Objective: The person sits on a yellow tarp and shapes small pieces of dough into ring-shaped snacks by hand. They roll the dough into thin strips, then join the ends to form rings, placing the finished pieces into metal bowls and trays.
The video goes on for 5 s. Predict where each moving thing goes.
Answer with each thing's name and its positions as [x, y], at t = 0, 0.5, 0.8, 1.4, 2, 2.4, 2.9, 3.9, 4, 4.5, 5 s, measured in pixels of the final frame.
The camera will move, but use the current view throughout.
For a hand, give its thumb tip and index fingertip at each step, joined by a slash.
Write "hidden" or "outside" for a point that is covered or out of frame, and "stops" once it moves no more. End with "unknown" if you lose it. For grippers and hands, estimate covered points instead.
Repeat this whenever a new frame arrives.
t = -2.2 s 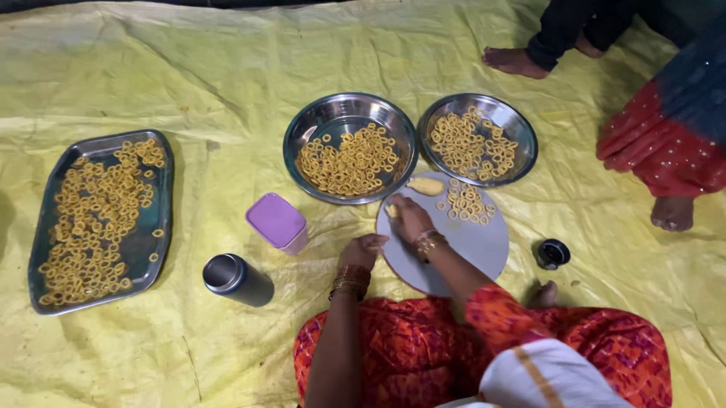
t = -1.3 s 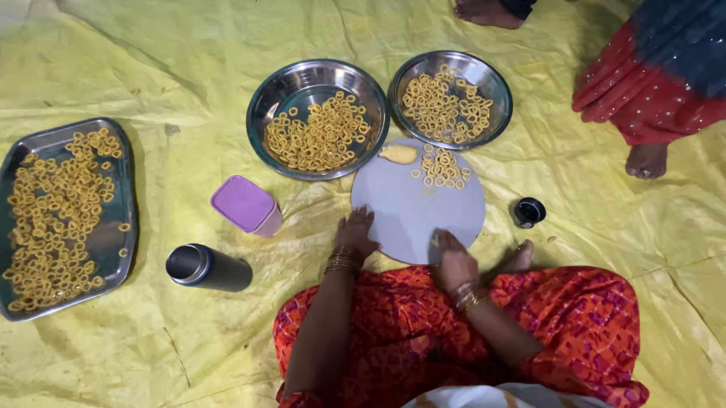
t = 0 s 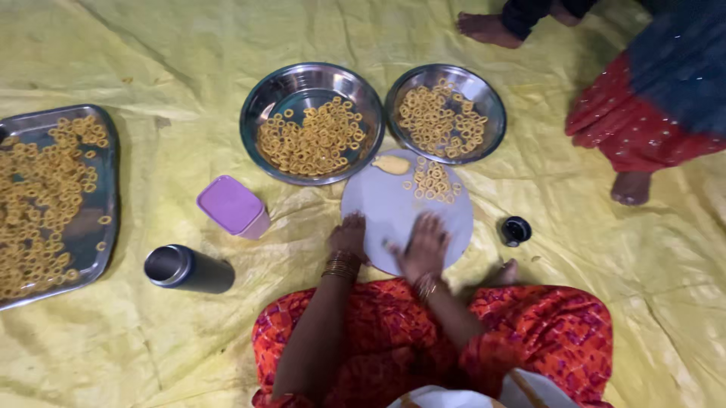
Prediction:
yellow dough strip: hidden [418, 242] [413, 233] [419, 221] [425, 221] [406, 236] [408, 233] hidden hidden [403, 218] [399, 222]
small yellow dough piece: hidden hidden hidden [413, 222] [364, 175] [373, 188] [370, 167] stops
left hand: [366, 265]/[360, 216] [380, 251]/[378, 231] [405, 229]/[400, 230] [401, 227]/[405, 226] [380, 208]/[360, 186] [373, 202]/[367, 195] [379, 203]/[374, 191] [374, 247]/[349, 206] [372, 252]/[350, 209] [362, 254]/[352, 218] [357, 244]/[350, 215]
right hand: [390, 237]/[426, 210] [418, 254]/[423, 234] [415, 240]/[414, 224] [424, 221]/[424, 214] [433, 227]/[429, 211] [411, 242]/[407, 227] [413, 236]/[414, 226] [387, 218]/[412, 194] [386, 231]/[412, 205] [389, 234]/[412, 205] [386, 249]/[406, 215]

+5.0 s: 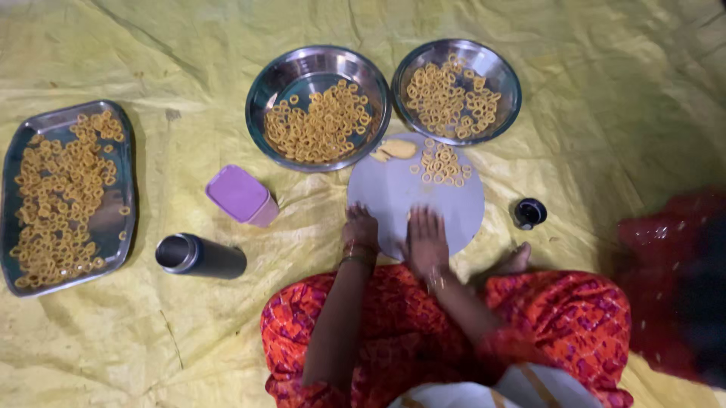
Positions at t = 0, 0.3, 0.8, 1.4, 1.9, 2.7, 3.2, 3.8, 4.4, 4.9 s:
yellow dough strip: [410, 214] [408, 214] [407, 214] [404, 214] [416, 211] [422, 220] [420, 237] [417, 211] [418, 198] [406, 225]
left hand: [369, 236]/[362, 207] [367, 221]/[361, 206] stops
right hand: [397, 241]/[417, 207] [390, 218]/[411, 190] [388, 215]/[407, 189] [390, 231]/[414, 196] [399, 223]/[429, 195] [404, 240]/[437, 216] [407, 267]/[434, 241] [393, 239]/[421, 206] [398, 214]/[429, 186] [398, 241]/[411, 220]

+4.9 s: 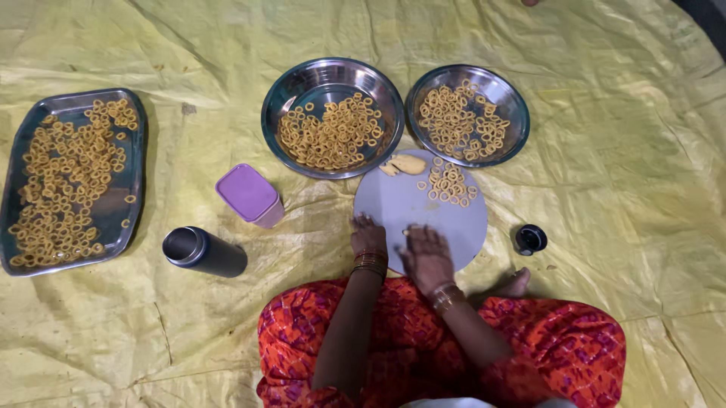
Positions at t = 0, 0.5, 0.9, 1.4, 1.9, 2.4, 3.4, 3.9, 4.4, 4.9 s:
yellow dough strip: [408, 232] [420, 239] [428, 244] [422, 242] [426, 245] [423, 232] [425, 216] [429, 221] [432, 219] [435, 224]
left hand: [371, 228]/[366, 212] [372, 230]/[368, 214] [372, 230]/[367, 214] [372, 232]/[368, 217] [372, 230]/[366, 217] [369, 230]/[366, 217] [371, 234]/[369, 228] [369, 232]/[363, 219] [370, 229]/[364, 216] [369, 229]/[365, 214]
right hand: [400, 248]/[414, 228] [395, 253]/[403, 226] [391, 263]/[397, 233] [389, 267]/[394, 237] [391, 264]/[406, 234] [391, 248]/[415, 220] [409, 228]/[438, 200] [410, 236]/[446, 212] [413, 237]/[448, 211] [417, 244]/[453, 218]

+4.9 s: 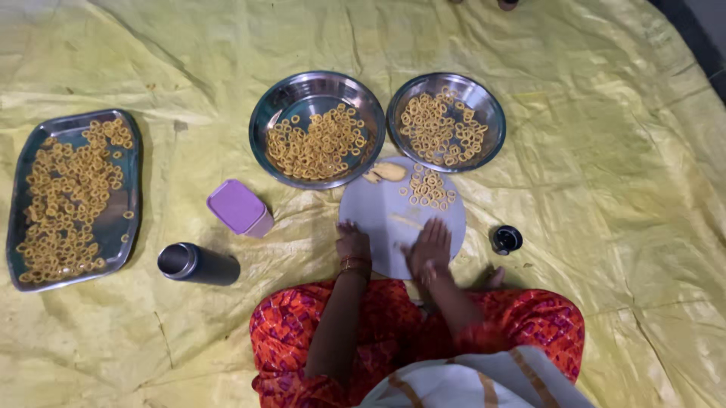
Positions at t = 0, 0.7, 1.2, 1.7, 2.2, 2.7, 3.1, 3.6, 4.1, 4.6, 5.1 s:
yellow dough strip: [416, 224] [411, 244] [418, 245] [419, 227] [420, 225] [421, 225] [411, 251] [406, 252] [403, 247] [403, 246] [406, 239]
left hand: [356, 231]/[352, 216] [355, 232]/[350, 222] [355, 230]/[350, 220] [356, 232]/[352, 223] [358, 229]/[349, 218] [363, 248]/[358, 222] [351, 240]/[355, 232] [353, 232]/[351, 229] [359, 231]/[360, 225] [357, 231]/[364, 218] [351, 229]/[354, 210]
right hand: [400, 244]/[433, 219] [396, 274]/[427, 248] [400, 273]/[433, 249] [390, 237]/[420, 212] [393, 230]/[426, 208] [395, 234]/[428, 213] [390, 267]/[405, 240] [370, 273]/[386, 241] [362, 262]/[376, 231] [357, 263]/[371, 231] [356, 256]/[373, 225]

